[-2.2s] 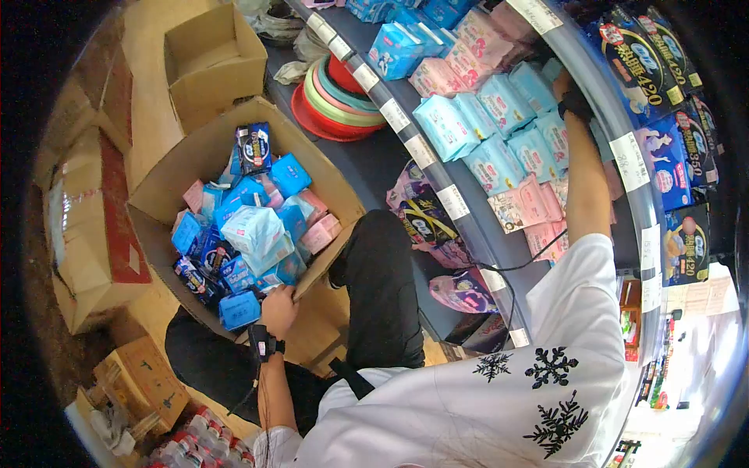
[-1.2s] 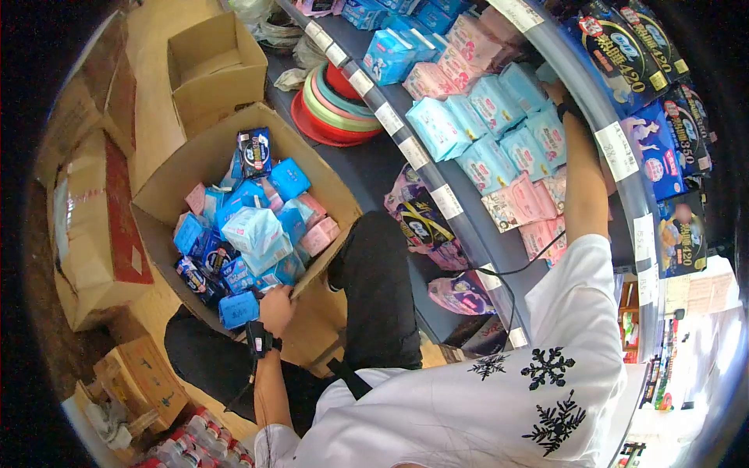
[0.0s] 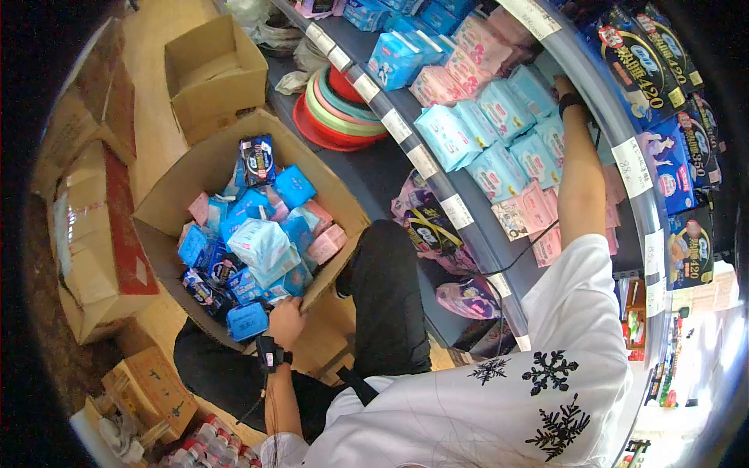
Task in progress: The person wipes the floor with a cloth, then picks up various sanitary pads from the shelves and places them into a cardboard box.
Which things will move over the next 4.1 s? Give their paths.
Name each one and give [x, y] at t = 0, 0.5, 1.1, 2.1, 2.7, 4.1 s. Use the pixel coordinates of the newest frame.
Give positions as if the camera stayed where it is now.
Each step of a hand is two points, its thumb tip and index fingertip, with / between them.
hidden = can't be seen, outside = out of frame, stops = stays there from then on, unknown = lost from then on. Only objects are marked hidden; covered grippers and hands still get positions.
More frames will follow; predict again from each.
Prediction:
light blue sanitary pad pack: [548, 68] [538, 60] [443, 94] [288, 202] stops
right hand: [557, 71]/[560, 73] [553, 69]/[555, 72] [485, 110]/[477, 119] [530, 78]/[543, 64] [440, 162]/[448, 118] [440, 133]/[452, 108]

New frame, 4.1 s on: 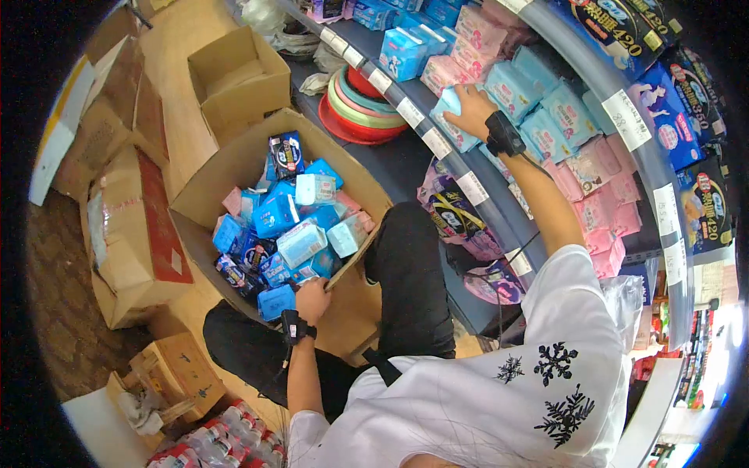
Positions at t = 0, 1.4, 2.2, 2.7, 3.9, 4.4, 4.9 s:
light blue sanitary pad pack: [302, 243] [302, 243] [302, 240] [304, 234] [464, 88] [513, 63] [511, 54]
left hand: [328, 291]/[325, 284] [328, 293]/[325, 286] [315, 272]/[308, 270] [294, 248]/[288, 228] [331, 288]/[320, 264] [348, 304]/[349, 278] [344, 302]/[345, 275]
right hand: [448, 115]/[458, 91] [420, 139]/[430, 110] [390, 224]/[394, 208] [387, 222]/[396, 213] [476, 121]/[499, 81] [511, 82]/[524, 54] [517, 65]/[524, 39]

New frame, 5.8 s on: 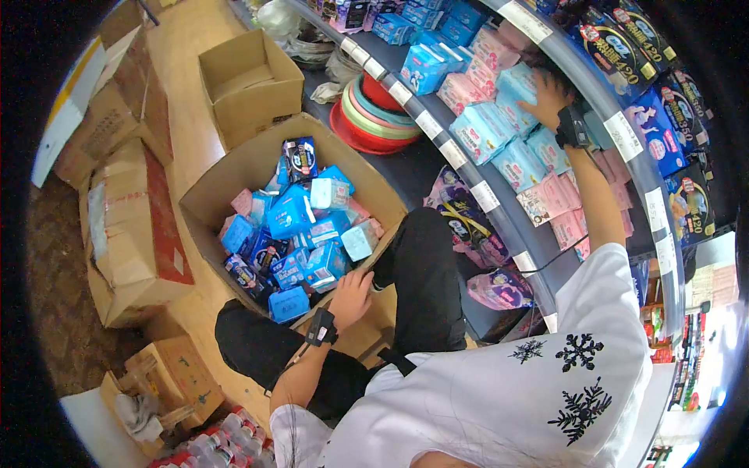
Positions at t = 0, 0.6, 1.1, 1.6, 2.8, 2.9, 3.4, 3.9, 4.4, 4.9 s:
light blue sanitary pad pack: [518, 83] [521, 82] [397, 171] [316, 237] stops
light blue sanitary pad pack: [516, 111] [516, 111] [516, 111] [509, 100] [356, 205] stops
right hand: [523, 103]/[536, 69] [530, 100]/[552, 86] [497, 136]/[495, 107] [511, 117]/[531, 96] [569, 151]/[574, 154] [567, 152]/[574, 154] [563, 163]/[571, 169] [562, 150]/[568, 160] [570, 146]/[576, 155] [573, 153]/[575, 156]

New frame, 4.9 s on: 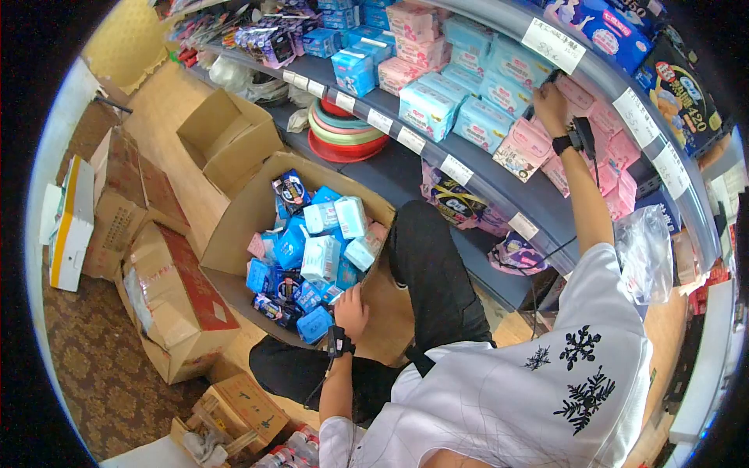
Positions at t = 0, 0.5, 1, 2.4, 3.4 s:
left hand: [364, 304]/[357, 285] [365, 305]/[357, 285] [363, 303]/[356, 284] [362, 305]/[351, 293] [323, 313]/[317, 314]
right hand: [534, 88]/[539, 91] [531, 89]/[539, 92] [533, 68]/[561, 62] [355, 301]/[353, 290] [354, 298]/[357, 291]

